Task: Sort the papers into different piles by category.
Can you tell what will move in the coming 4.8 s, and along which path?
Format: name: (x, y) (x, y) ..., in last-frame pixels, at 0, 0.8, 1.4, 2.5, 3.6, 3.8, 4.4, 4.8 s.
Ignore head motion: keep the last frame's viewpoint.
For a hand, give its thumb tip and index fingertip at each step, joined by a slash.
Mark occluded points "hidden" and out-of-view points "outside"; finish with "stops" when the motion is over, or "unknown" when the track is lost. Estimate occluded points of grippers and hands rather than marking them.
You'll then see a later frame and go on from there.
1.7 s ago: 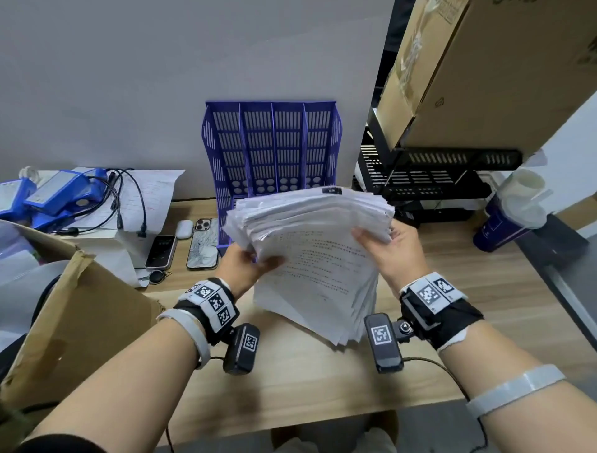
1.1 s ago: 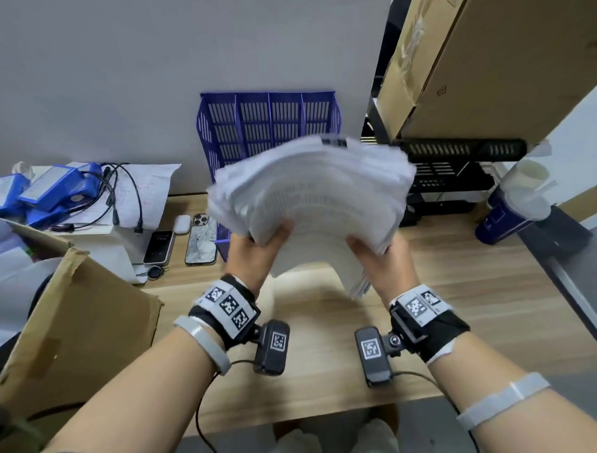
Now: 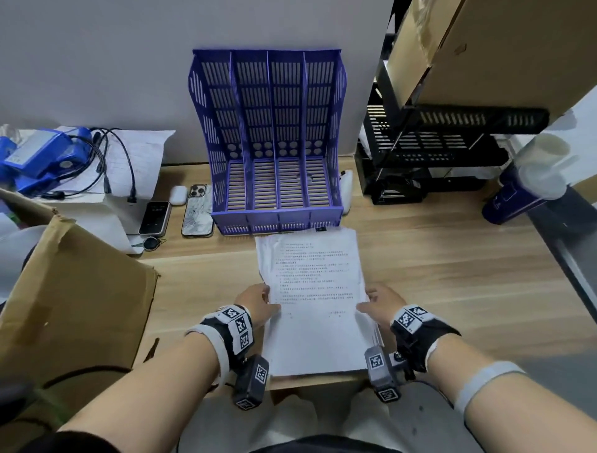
printed text document: (314, 301) (377, 305) (505, 293) (544, 286) stops
document with printed table: hidden (313, 282) (313, 282) (347, 306) (417, 302) (436, 297) (453, 290) (453, 290)
left hand: (278, 305)/(272, 295) (339, 305)/(331, 299) (442, 293)/(435, 275) (312, 310)/(313, 304) (377, 304)/(383, 293) (409, 302)/(408, 295) (386, 283)/(387, 270) (280, 308)/(280, 305)
right hand: (357, 308)/(358, 297) (417, 303)/(413, 302) (555, 289)/(564, 276) (394, 310)/(397, 314) (460, 302)/(453, 279) (480, 302)/(474, 295) (469, 287)/(466, 274) (366, 307)/(374, 307)

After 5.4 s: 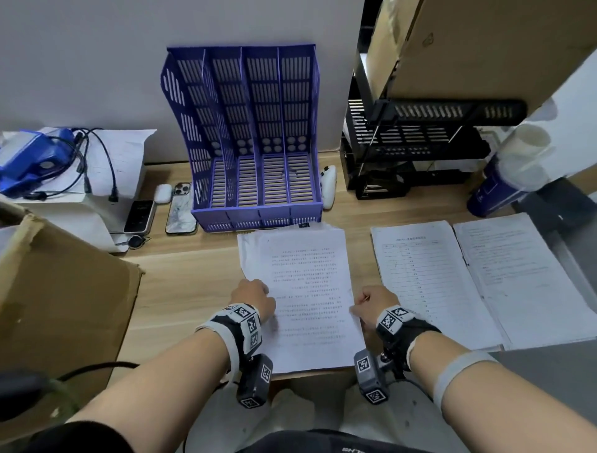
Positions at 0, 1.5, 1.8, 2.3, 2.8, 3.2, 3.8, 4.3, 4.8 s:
document with dense paragraphs: (306, 299) (407, 235) (452, 280) (528, 275) (522, 276) stops
document with a few text lines: hidden hidden (306, 274) (306, 274) (306, 274) (301, 295) (312, 296) (334, 292) (342, 298)
left hand: (265, 298)/(265, 291) (367, 216)/(366, 218) (418, 276)/(419, 270) (505, 282)/(495, 269) (360, 264)/(365, 260) (256, 300)/(255, 296) (264, 299)/(261, 302) (288, 292)/(270, 273) (297, 292)/(287, 280)
right hand: (356, 311)/(357, 310) (448, 256)/(440, 255) (504, 287)/(497, 283) outside (414, 274)/(409, 275) (345, 297)/(353, 296) (351, 297)/(355, 298) (384, 291)/(376, 282) (385, 298)/(387, 300)

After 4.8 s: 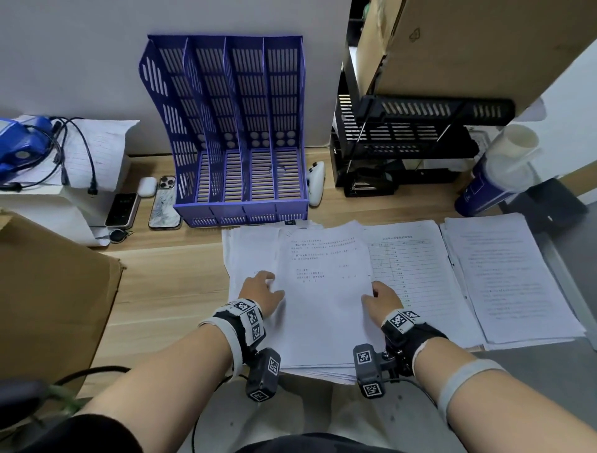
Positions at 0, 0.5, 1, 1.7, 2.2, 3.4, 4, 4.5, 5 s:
document with a few text lines: (325, 297) (331, 298) (328, 304) (355, 266) (473, 287) (499, 275) stops
faintly printed form: hidden hidden hidden hidden (318, 274) (302, 301) (214, 308) (355, 298) (414, 284)
left hand: (281, 290)/(272, 277) (290, 268)/(287, 259) (304, 276)/(306, 271) (322, 232)/(309, 222) (450, 277)/(451, 265) (255, 300)/(250, 288) (173, 312)/(162, 316) (312, 280)/(319, 273) (377, 283)/(376, 278)
right hand: (369, 297)/(370, 299) (385, 304)/(373, 295) (366, 299)/(380, 278) (394, 282)/(391, 268) (552, 308)/(540, 295) (327, 295)/(326, 289) (247, 306)/(238, 299) (404, 303)/(400, 290) (468, 273)/(473, 258)

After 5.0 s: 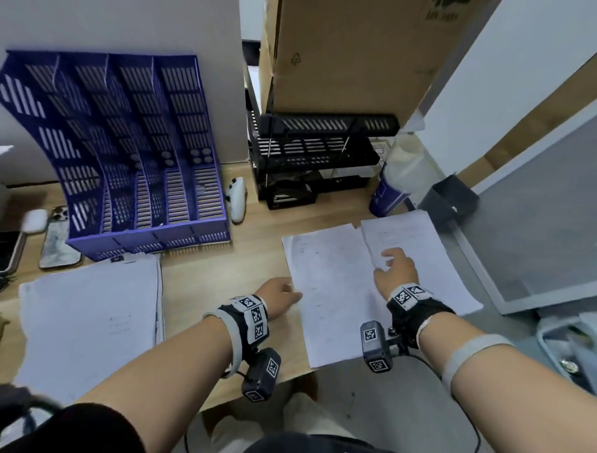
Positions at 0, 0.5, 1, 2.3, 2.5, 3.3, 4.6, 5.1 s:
document with title cover: (91, 332) (91, 332) (107, 344) (240, 308) (248, 310) (251, 313) (225, 288) (359, 272)
left hand: (300, 292)/(300, 287) (111, 344)/(102, 328) (48, 386)/(65, 374) (197, 314)/(197, 304) (209, 323)/(198, 304) (188, 331)/(192, 321) (176, 305)/(188, 288) (325, 284)/(325, 278)
right hand: (378, 270)/(382, 256) (210, 331)/(203, 330) (159, 351)/(164, 356) (287, 308)/(284, 301) (294, 312)/(295, 293) (290, 314)/(303, 293) (265, 305)/(280, 290) (412, 291)/(406, 282)

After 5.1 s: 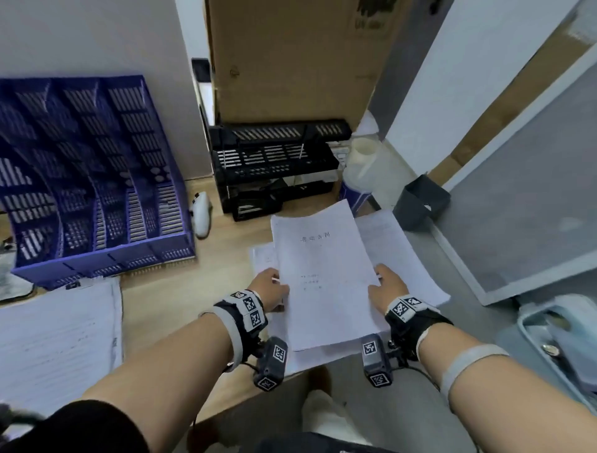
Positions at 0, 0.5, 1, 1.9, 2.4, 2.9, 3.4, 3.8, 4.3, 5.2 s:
document with title cover: (325, 276) (381, 264) (381, 264) (381, 264) (381, 264) (381, 264) (381, 264) hidden hidden hidden
letter-style document: (51, 353) (51, 353) (51, 353) (117, 351) (189, 269) (313, 279) (390, 267) (374, 266) stops
papers with black stripe: hidden hidden hidden hidden (37, 371) (37, 371) (37, 371) (37, 371) (37, 371) (80, 363)
left hand: (287, 291)/(287, 284) (357, 279)/(355, 275) (151, 333)/(158, 326) (7, 384)/outside (104, 267)/(108, 268) (273, 283)/(277, 275) (361, 271)/(360, 263) (272, 278)/(273, 273) outside (86, 338)/(91, 288)
right hand: (374, 289)/(369, 280) (427, 264)/(426, 250) (242, 305)/(229, 305) (141, 343)/(136, 341) (217, 267)/(252, 247) (357, 292)/(350, 284) (438, 266)/(430, 257) (343, 258)/(344, 251) (122, 382)/(117, 384) (127, 320)/(120, 326)

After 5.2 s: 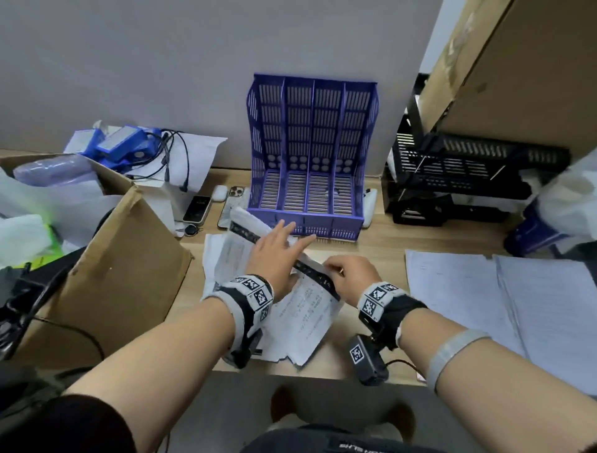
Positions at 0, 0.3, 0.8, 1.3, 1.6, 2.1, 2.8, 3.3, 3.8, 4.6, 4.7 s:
papers with black stripe: (285, 290) (325, 264) (348, 264) (376, 318) (362, 308) (356, 295) stops
letter sheet with margin marks: hidden hidden hidden (283, 264) (272, 251) (339, 210) (515, 329) (530, 305) stops
left hand: (296, 273)/(310, 238) (308, 228)/(303, 232) (319, 228)/(313, 232) (257, 236)/(262, 233) (243, 227)/(250, 225) (326, 193)/(335, 190) (494, 298)/(504, 294) (515, 290)/(512, 279) (281, 279)/(281, 274) (202, 317)/(200, 318) (204, 318)/(196, 313)
right hand: (329, 270)/(321, 273) (360, 240)/(375, 236) (395, 267)/(396, 270) (420, 300)/(414, 294) (401, 288)/(401, 286) (376, 254)/(395, 242) outside outside (353, 305)/(350, 305) (282, 320)/(282, 318) (282, 319)/(285, 319)

